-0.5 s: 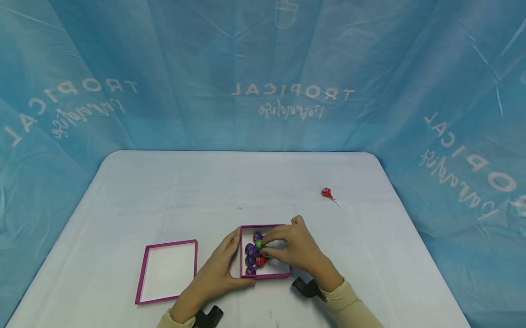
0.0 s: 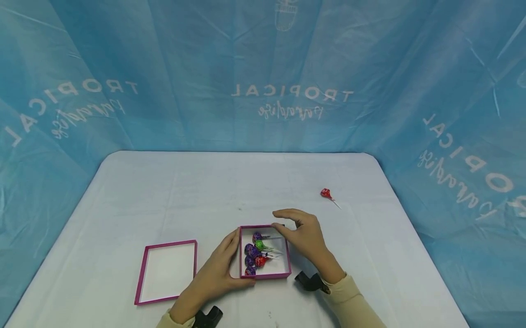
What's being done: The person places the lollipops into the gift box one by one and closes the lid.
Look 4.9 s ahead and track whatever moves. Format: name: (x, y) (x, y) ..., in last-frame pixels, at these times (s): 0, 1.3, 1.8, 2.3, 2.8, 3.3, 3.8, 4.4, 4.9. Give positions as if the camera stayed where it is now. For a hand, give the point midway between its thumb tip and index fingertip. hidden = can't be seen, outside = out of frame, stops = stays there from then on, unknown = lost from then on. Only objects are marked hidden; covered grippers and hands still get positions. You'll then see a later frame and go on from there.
red lollipop: (326, 194) (326, 194) (326, 193) (326, 193) (325, 193) (320, 195) (305, 200) (293, 209) (285, 213)
right hand: (274, 221) (330, 191) (329, 192) (327, 193) (326, 194) (321, 196) (304, 201) (292, 209) (285, 213)

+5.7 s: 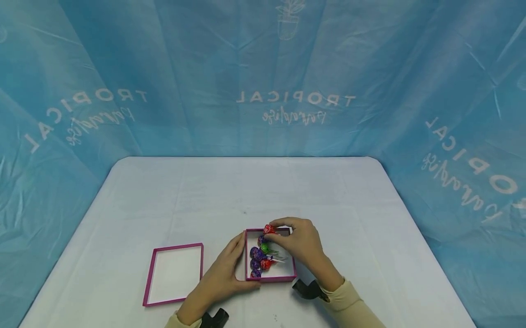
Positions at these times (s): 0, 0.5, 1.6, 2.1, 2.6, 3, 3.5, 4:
red lollipop: (270, 230) (265, 235) stops
left hand: (254, 257) (254, 257) (254, 257) (254, 257) (254, 257) (254, 258) (243, 243) (209, 235)
right hand: (268, 232) (263, 237) (263, 242) (263, 242) (265, 240) (268, 239) (312, 213) (333, 216)

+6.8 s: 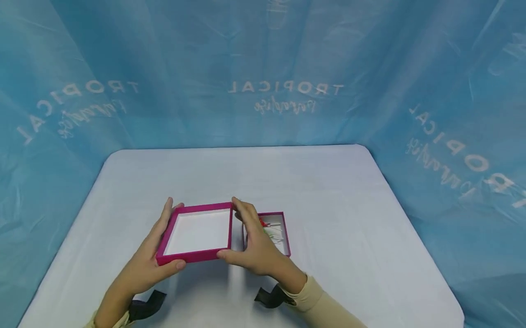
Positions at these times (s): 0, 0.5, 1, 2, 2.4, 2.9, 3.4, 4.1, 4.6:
pink gift box lid: (197, 232) (241, 223) (236, 219) (267, 225) (267, 225) (268, 226) (267, 230) (267, 234) (267, 235)
left hand: (181, 232) (223, 231) (224, 229) (253, 225) (256, 226) (256, 227) (256, 231) (256, 235) (256, 236)
right hand: (224, 224) (266, 214) (258, 231) (284, 226) stops

